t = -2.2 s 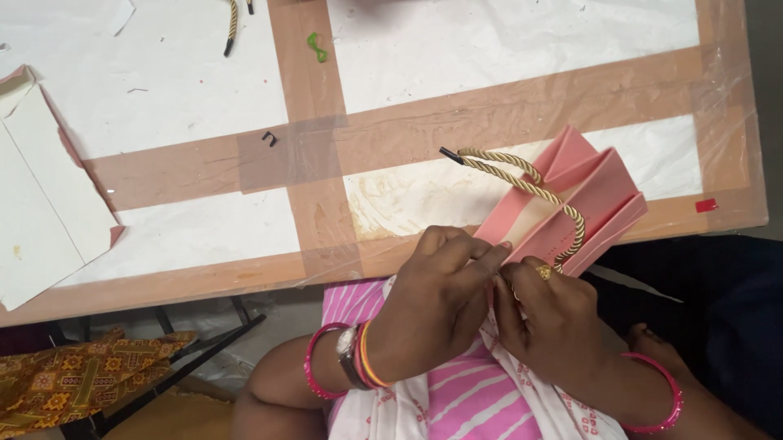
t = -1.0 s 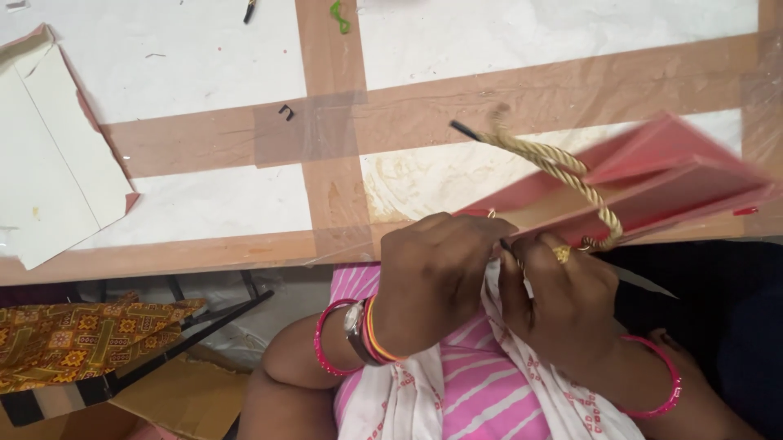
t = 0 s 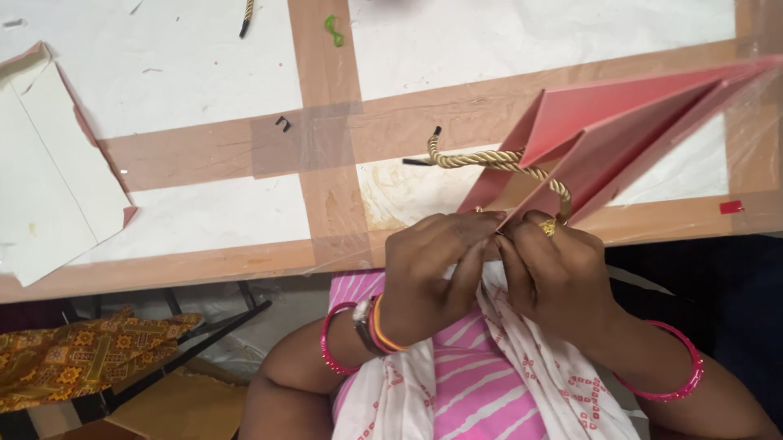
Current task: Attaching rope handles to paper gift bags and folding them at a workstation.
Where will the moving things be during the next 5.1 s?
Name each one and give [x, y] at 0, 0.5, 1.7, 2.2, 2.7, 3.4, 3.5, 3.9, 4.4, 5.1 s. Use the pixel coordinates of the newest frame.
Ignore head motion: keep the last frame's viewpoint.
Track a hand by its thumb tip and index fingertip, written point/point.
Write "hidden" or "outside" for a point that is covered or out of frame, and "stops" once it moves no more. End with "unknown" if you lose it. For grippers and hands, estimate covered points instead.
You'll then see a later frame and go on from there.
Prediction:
pink paper gift bag: [606, 147] [550, 126] [540, 132] [568, 154] [572, 167] [518, 223] [512, 226] [509, 236] [523, 230] [531, 210]
gold twisted rope handle: [551, 181] [529, 172] [529, 142] [568, 154] [493, 204] [458, 186] [459, 188] [471, 208] [471, 195] [451, 183]
left hand: [476, 243]/[492, 220] [484, 252]/[489, 219] [485, 235]/[500, 220] [479, 232]/[493, 220] [388, 161]/[394, 145] [439, 149]/[435, 142] [443, 149]/[436, 143] [450, 155]/[444, 143] [403, 143]/[404, 117] [422, 176]/[415, 169]
right hand: [503, 239]/[516, 243] [507, 231]/[511, 227] [501, 273]/[484, 206] [533, 282]/[489, 232] [545, 270]/[516, 238] [472, 161]/[444, 137] [476, 163]/[450, 140] [477, 179]/[466, 161] [486, 166]/[480, 148] [458, 220]/[441, 191]

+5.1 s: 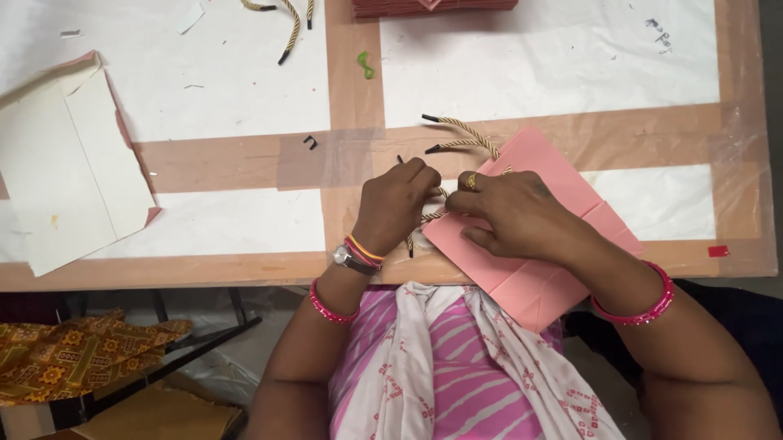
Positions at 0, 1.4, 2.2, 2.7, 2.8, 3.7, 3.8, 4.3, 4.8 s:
pink paper gift bag: [538, 232] [545, 189] [539, 189] [536, 188] [537, 186] [583, 168] [564, 164] [570, 152] [590, 131]
gold twisted rope handle: [465, 202] [468, 161] [468, 162] [465, 160] [466, 159] [506, 144] [498, 140] [497, 145] [520, 115]
left hand: [438, 193]/[432, 186] [468, 184]/[453, 165] [467, 184]/[454, 165] [466, 184]/[451, 165] [467, 183]/[452, 164] [453, 146]/[437, 95] [476, 137]/[452, 80] [484, 206]/[485, 99] [492, 188]/[505, 115]
right hand: [470, 236]/[455, 208] [576, 230]/[619, 195] [567, 230]/[610, 190] [567, 228]/[609, 192] [567, 227]/[609, 192] [627, 207]/[670, 173] [607, 202]/[664, 171] [569, 201]/[680, 153] [623, 184]/[679, 151]

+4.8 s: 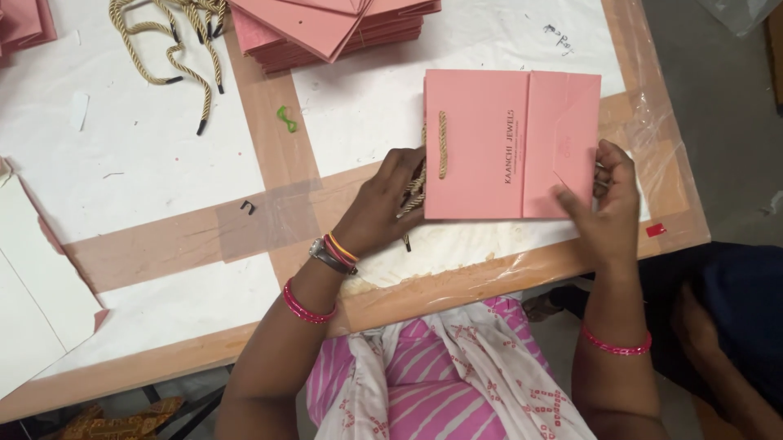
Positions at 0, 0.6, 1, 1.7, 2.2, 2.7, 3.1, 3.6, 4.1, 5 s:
pink paper gift bag: [511, 144] [544, 156] [541, 159] [545, 164] [549, 163] [541, 162] [538, 166] [515, 174] [473, 199] [147, 143]
gold twisted rope handle: [443, 144] [484, 157] [476, 174] [476, 189] [482, 192] [477, 189] [475, 193] [456, 190] [398, 208] [91, 211]
left hand: [435, 217]/[428, 148] [427, 199]/[422, 161] [421, 201]/[415, 189] [435, 185]/[433, 182] [409, 171]/[412, 156] [467, 237]/[463, 230] [463, 253]/[455, 237] [461, 241]/[440, 193] [415, 238]/[411, 206] [156, 231]/[128, 194]
right hand: [555, 186]/[597, 145] [535, 199]/[590, 137] [480, 244]/[481, 180] [456, 196]/[456, 135] [478, 184]/[472, 130] [492, 194]/[494, 159] [499, 194]/[502, 159] [566, 186]/[612, 154] [542, 214]/[560, 180] [500, 231]/[507, 217]

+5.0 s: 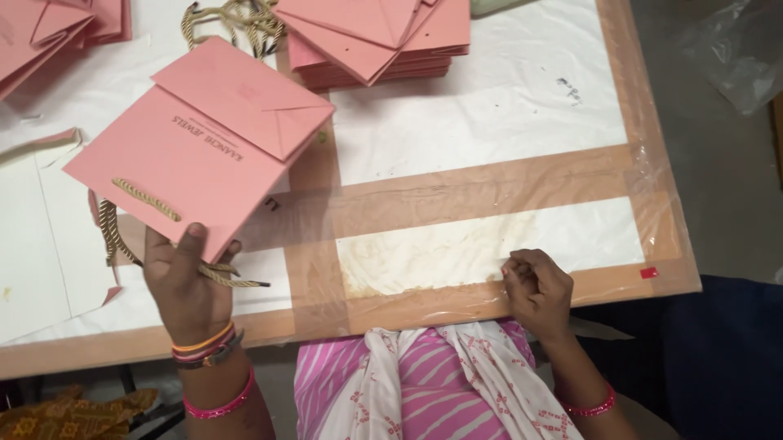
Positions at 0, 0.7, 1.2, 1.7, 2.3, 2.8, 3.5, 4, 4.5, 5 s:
pink paper gift bag: [202, 147] [76, 43] stops
gold twisted rope handle: [147, 199] [79, 51] stops
pink paper gift bag: [355, 18] [355, 18] [348, 27] [298, 30] [465, 218] [448, 203] [454, 200] [457, 208] [461, 235] [527, 214]
gold twisted rope handle: [247, 88] [247, 88] [247, 88] [247, 88] [247, 88] [243, 92] [445, 310] [601, 267] [518, 248] [484, 244]
left hand: [194, 225]/[173, 190] [236, 54]/[201, 17] [423, 94]/outside outside/[262, 12] [388, 279]/[401, 258] [249, 123]/[231, 118] [430, 316]/[438, 294] [433, 160]/[422, 122] [425, 204]/[417, 190] [450, 231]/[456, 211]
right hand: [506, 266]/[514, 254] [504, 261]/[512, 254] [506, 265]/[513, 259] [514, 260]/[521, 256] [521, 265]/[519, 226] [464, 267]/[508, 199] [448, 336]/[447, 272] [575, 250]/[577, 248] [511, 239]/[506, 231] [472, 237]/[474, 230]

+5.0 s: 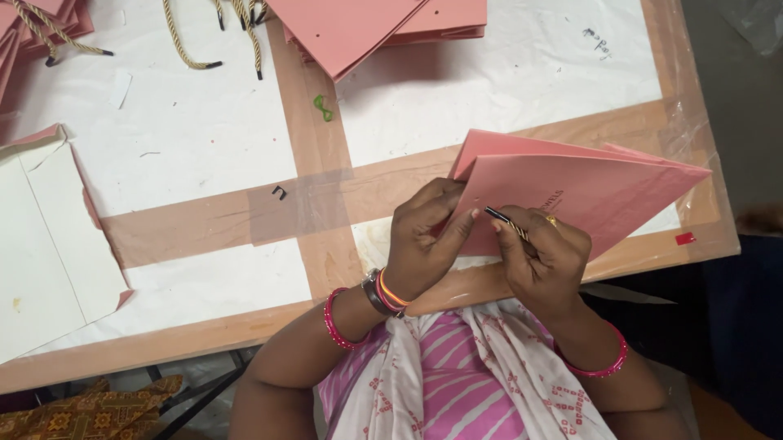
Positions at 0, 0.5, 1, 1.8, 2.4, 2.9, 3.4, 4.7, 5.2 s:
pink paper gift bag: [569, 196] [553, 190] [555, 171] [558, 171] [575, 195] [576, 190] [577, 196] [528, 212] [548, 227]
gold twisted rope handle: [517, 230] [499, 240] [521, 255] [530, 247] [501, 233] [494, 231] [477, 259] [474, 186] [538, 197]
left hand: [474, 212]/[479, 189] [470, 228]/[482, 202] [480, 237]/[480, 218] [483, 245]/[488, 216] [470, 235]/[486, 213] [455, 228]/[463, 224] [452, 231]/[462, 227] [446, 217]/[440, 185] [467, 235]/[482, 194]
right hand: [497, 218]/[499, 210] [485, 225]/[494, 229] [498, 233]/[492, 241] [495, 230]/[490, 250] [495, 232]/[497, 230] [476, 254]/[488, 226] [483, 279]/[470, 249] [485, 304]/[483, 289] [516, 236]/[513, 223]

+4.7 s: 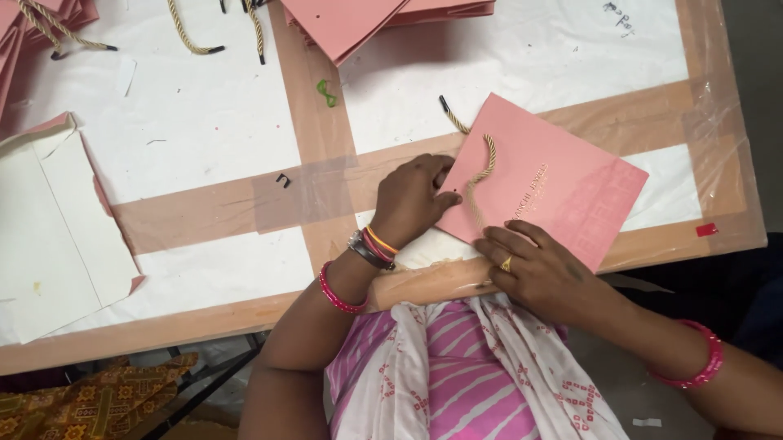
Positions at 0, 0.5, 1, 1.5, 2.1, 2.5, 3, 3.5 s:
pink paper gift bag: [542, 189] [559, 204] [564, 214] [555, 197] [561, 185] [567, 187] stops
gold twisted rope handle: [486, 165] [549, 173] [544, 189] [539, 160] [549, 159] [555, 163] [555, 160] [549, 158]
left hand: [458, 199]/[452, 166] [479, 215]/[495, 173] [482, 221]/[486, 208] [483, 212]/[487, 182] [478, 212]/[492, 179] [484, 210]/[503, 181] stops
right hand: [499, 286]/[497, 271] [530, 215]/[526, 202] [505, 225]/[510, 226] [504, 205]/[511, 208] [497, 205]/[510, 218] [495, 207]/[507, 231] [502, 203]/[507, 219] [501, 203]/[491, 211]

